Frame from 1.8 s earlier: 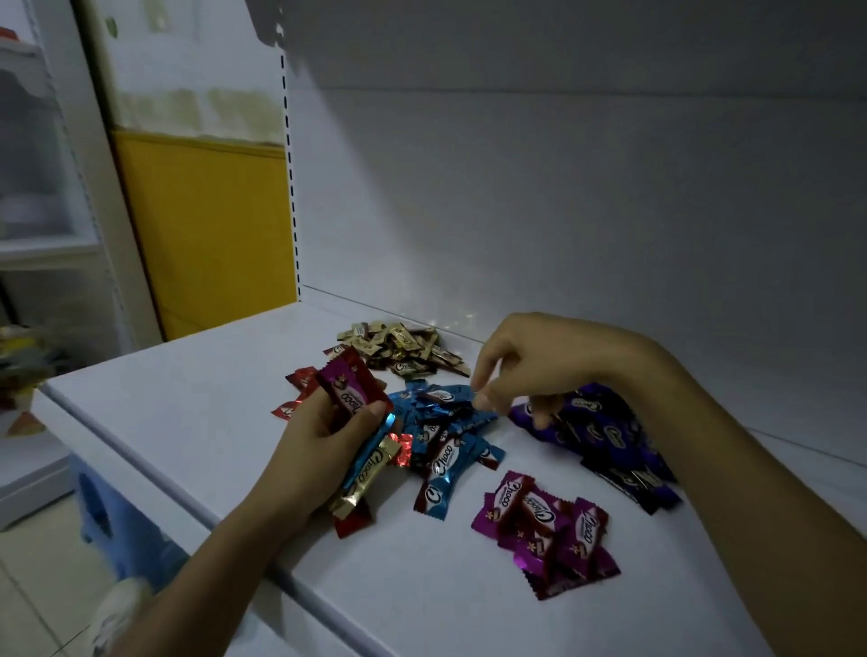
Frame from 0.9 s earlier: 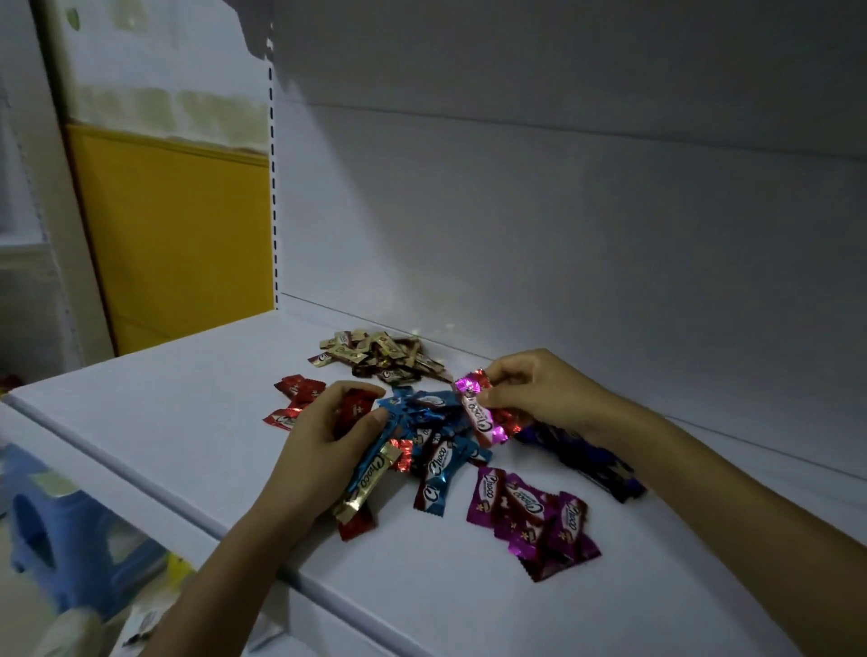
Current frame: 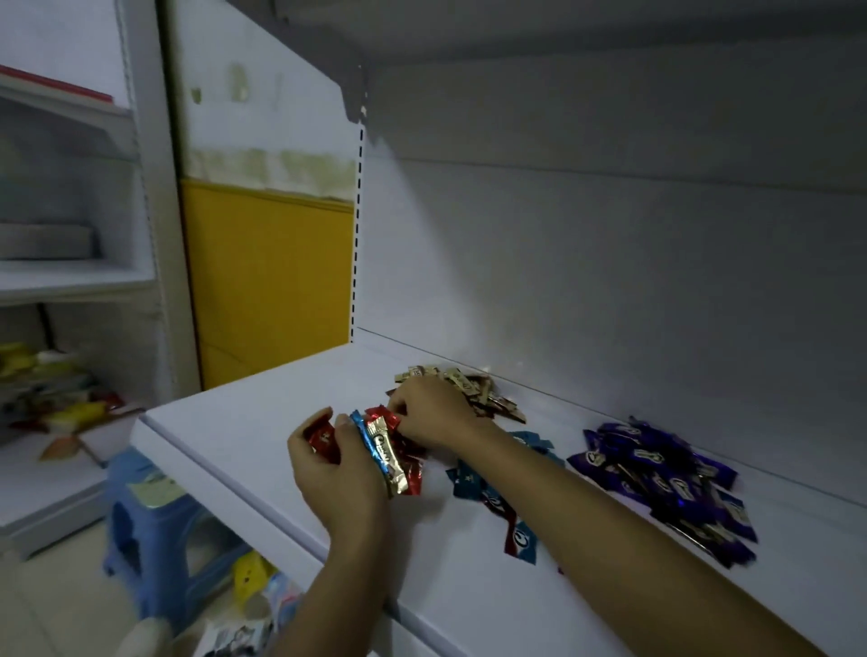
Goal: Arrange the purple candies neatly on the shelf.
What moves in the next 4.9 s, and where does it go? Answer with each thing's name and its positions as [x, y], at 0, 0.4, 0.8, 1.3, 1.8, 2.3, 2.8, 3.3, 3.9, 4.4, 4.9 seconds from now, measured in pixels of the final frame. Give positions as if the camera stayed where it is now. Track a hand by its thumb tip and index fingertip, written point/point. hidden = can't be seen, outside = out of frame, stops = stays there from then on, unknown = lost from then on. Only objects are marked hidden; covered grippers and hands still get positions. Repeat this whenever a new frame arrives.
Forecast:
bunch of mixed candies: [366, 447] [367, 442] [376, 426] [363, 430] [425, 442] [438, 447] [355, 429] [433, 447] [349, 455] [353, 457] [397, 471]
gold candy: [389, 456] [396, 456] [407, 435] [456, 371] hidden hidden hidden hidden hidden hidden hidden
blue Choco candy: [368, 440] [376, 431] [368, 416] [364, 423] [432, 428] [445, 426] [360, 414] [509, 443] hidden hidden hidden
red Choco candy: hidden hidden hidden hidden [454, 504] [444, 533] [417, 524] [438, 559] [404, 476] [409, 412] hidden
red Choco candy: hidden hidden hidden hidden hidden hidden hidden hidden [343, 445] [330, 449] [420, 383]
left hand: [334, 414]/[326, 407] [347, 409]/[341, 403] [379, 408]/[379, 411] [378, 412]/[359, 403] [445, 426]/[430, 407] [454, 423]/[444, 433] [363, 404]/[371, 415] [461, 426]/[459, 437] [328, 421]/[348, 409] [379, 474]/[349, 415] [391, 452]/[366, 396]
right hand: [395, 408]/[391, 416] [376, 453]/[379, 447] [395, 433]/[401, 431] [460, 361]/[455, 364] [448, 410]/[446, 424] [470, 446]/[463, 437] [424, 390]/[419, 392] [503, 406]/[511, 414] [420, 476]/[433, 458] [418, 398]/[418, 395] [411, 374]/[415, 367]

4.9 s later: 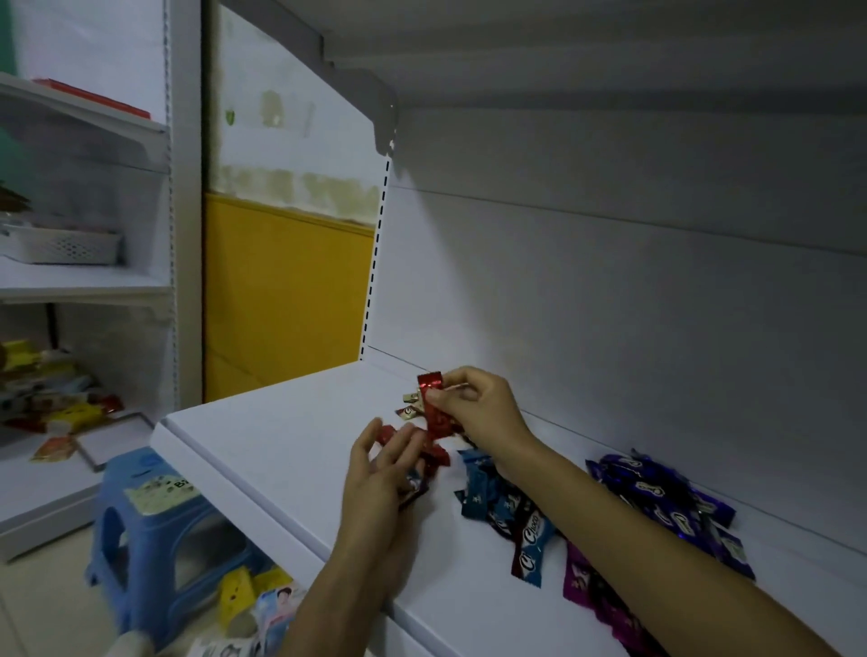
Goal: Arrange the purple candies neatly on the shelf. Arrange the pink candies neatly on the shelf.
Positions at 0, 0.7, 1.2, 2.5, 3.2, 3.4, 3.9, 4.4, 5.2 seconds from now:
bunch of mixed candies: [409, 488] [399, 509] hidden hidden hidden hidden hidden hidden hidden
bunch of pink candies: [600, 597] [600, 597] [600, 597] outside [834, 635] [794, 582] [776, 593] outside outside
left hand: [405, 469]/[383, 413] [381, 420]/[431, 415] [500, 487]/[492, 442] outside/[770, 600] [763, 589]/[773, 562] [728, 533]/[728, 517] [704, 528]/[728, 546] outside outside
right hand: [427, 394]/[430, 388] [412, 507]/[408, 482] [528, 451]/[512, 441] [788, 622]/[762, 616] [845, 613]/[841, 585] [805, 635]/[818, 644] outside outside outside

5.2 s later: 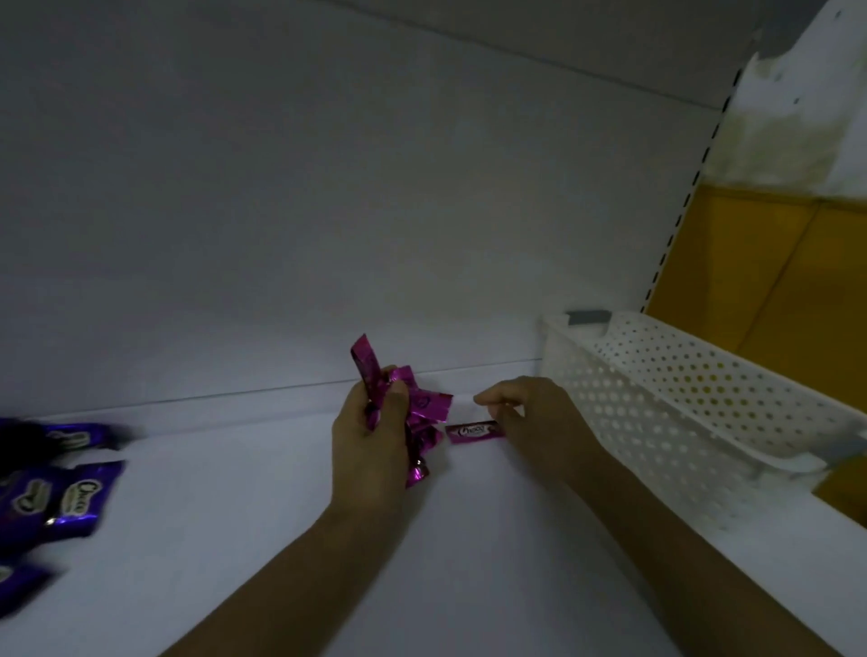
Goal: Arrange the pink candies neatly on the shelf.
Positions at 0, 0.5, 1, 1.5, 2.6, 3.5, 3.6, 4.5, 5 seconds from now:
bunch of pink candies: [404, 412] [407, 411] [422, 419] [447, 450] [385, 409] [401, 413] [400, 414] [405, 413] [432, 436]
pink Choco candy: [474, 432] [483, 431] [470, 398] stops
pink Choco candy: [366, 366] [363, 365] [382, 366] [439, 388] [479, 420] [459, 402] [461, 402] [472, 407] [470, 406]
left hand: [396, 380]/[407, 370] [394, 381]/[406, 367] [416, 388]/[431, 376] [460, 422]/[482, 417] [368, 375]/[375, 360] [392, 382]/[397, 366] [391, 380]/[398, 365] [399, 380]/[404, 363] [441, 404]/[437, 369]
right hand: [494, 400]/[475, 395] [453, 418]/[462, 422] [451, 423]/[445, 401] [481, 365]/[467, 363] [492, 408]/[483, 406] [469, 388]/[459, 385] [474, 391]/[461, 386] [478, 387]/[465, 383] [472, 363]/[471, 379]

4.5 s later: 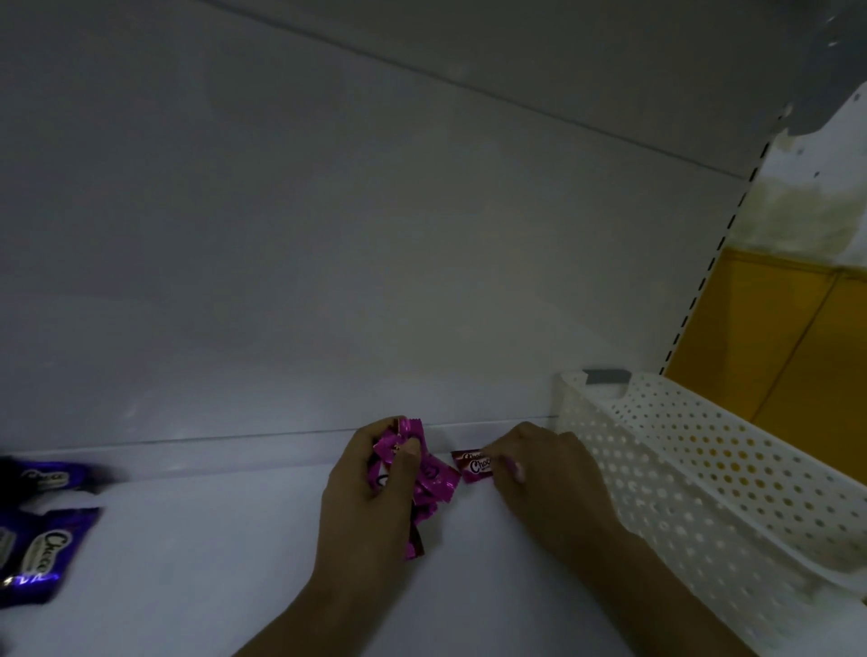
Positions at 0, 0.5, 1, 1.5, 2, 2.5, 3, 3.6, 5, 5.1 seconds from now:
bunch of pink candies: [413, 475] [440, 504] [414, 489] [417, 489] [419, 490] [421, 490] [422, 490] [422, 491] [448, 526] [446, 529]
pink Choco candy: hidden [482, 447] [515, 515] [501, 489] [489, 474] [491, 475] [494, 473] [496, 476] hidden hidden
left hand: [408, 437]/[415, 419] [452, 468]/[450, 428] [420, 447]/[412, 423] [423, 451]/[417, 429] [423, 451]/[418, 428] [425, 453]/[420, 428] [427, 452]/[420, 431] [425, 453]/[421, 429] [489, 523]/[461, 426] [485, 522]/[460, 429]
right hand: [490, 446]/[475, 440] [487, 424]/[486, 442] [495, 505]/[494, 485] [512, 469]/[499, 454] [496, 447]/[488, 423] [490, 461]/[481, 443] [491, 468]/[482, 440] [488, 473]/[477, 451] [479, 499]/[475, 480] [478, 498]/[476, 481]

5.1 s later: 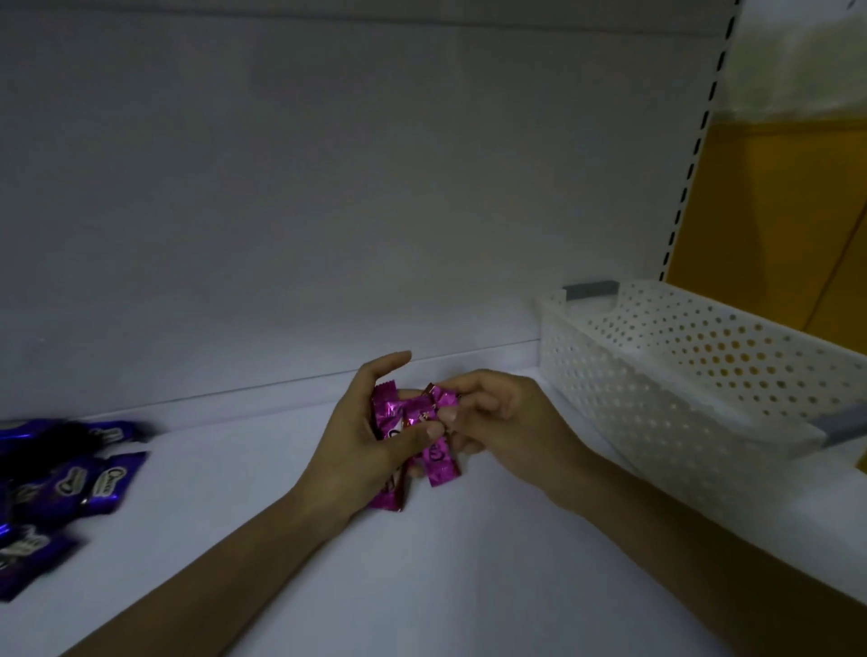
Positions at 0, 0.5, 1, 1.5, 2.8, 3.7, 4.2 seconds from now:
bunch of pink candies: [408, 439] [391, 468] [379, 427] stops
pink Choco candy: hidden [436, 387] [454, 382] [462, 433] [480, 409] hidden hidden
pink Choco candy: [438, 447] [453, 399] [408, 496] [408, 496] [408, 496] [437, 486] [458, 441]
left hand: [442, 430]/[416, 354] [414, 384]/[426, 388] [381, 385]/[388, 370] [383, 387]/[394, 372] [385, 385]/[392, 371] [378, 385]/[380, 370] [380, 384]/[384, 369]
right hand: [439, 412]/[431, 397] [476, 375]/[470, 382] [481, 373]/[468, 372] [488, 432]/[475, 411] [491, 392]/[485, 378] [440, 447]/[439, 466] [465, 445]/[460, 435]

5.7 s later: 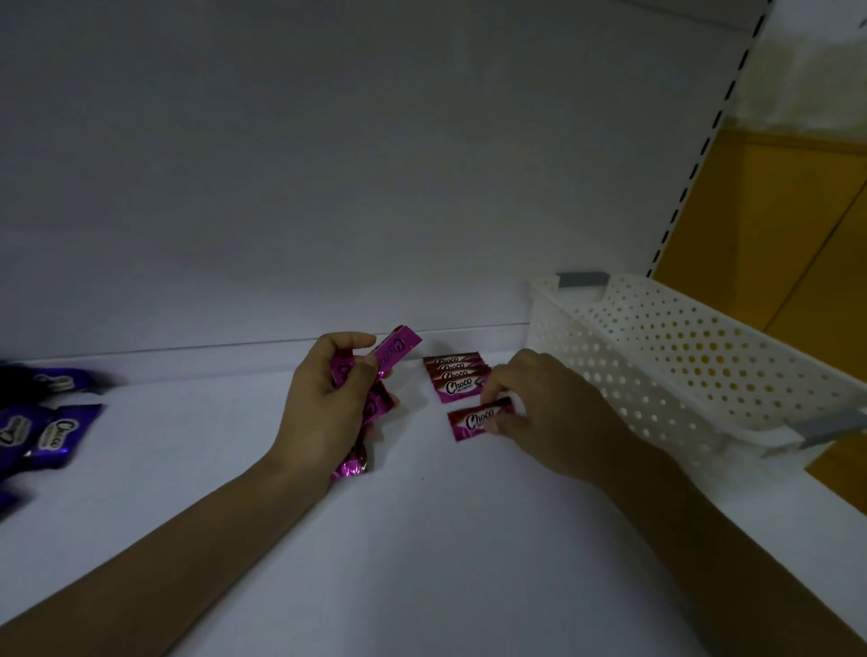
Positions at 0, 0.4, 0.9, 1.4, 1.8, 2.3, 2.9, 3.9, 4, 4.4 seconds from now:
bunch of pink candies: [366, 401] [366, 403] [368, 404] [373, 412] [377, 421] [374, 416] [375, 416] [372, 424] [368, 416] [370, 392]
pink Choco candy: [481, 419] [470, 394] [470, 397] [467, 395] [463, 393] [463, 393] [463, 393] hidden hidden hidden
pink Choco candy: [392, 351] [394, 351] [401, 352] [418, 353] [453, 335] [473, 415] [468, 407] hidden hidden hidden
left hand: [368, 354]/[375, 339] [369, 355]/[378, 341] [375, 358]/[382, 341] [400, 363]/[408, 351] [420, 372]/[419, 347] [408, 364]/[408, 346] [407, 365]/[404, 345] [376, 341]/[398, 341] [354, 323]/[389, 336] [385, 329]/[390, 339]
right hand: [477, 415]/[480, 397] [465, 386]/[466, 359] [466, 389]/[463, 370] [427, 381]/[413, 370] [449, 349]/[457, 350] [471, 401]/[468, 394] [466, 390]/[463, 382] [432, 380]/[438, 377] [366, 433]/[390, 392] [401, 381]/[396, 392]

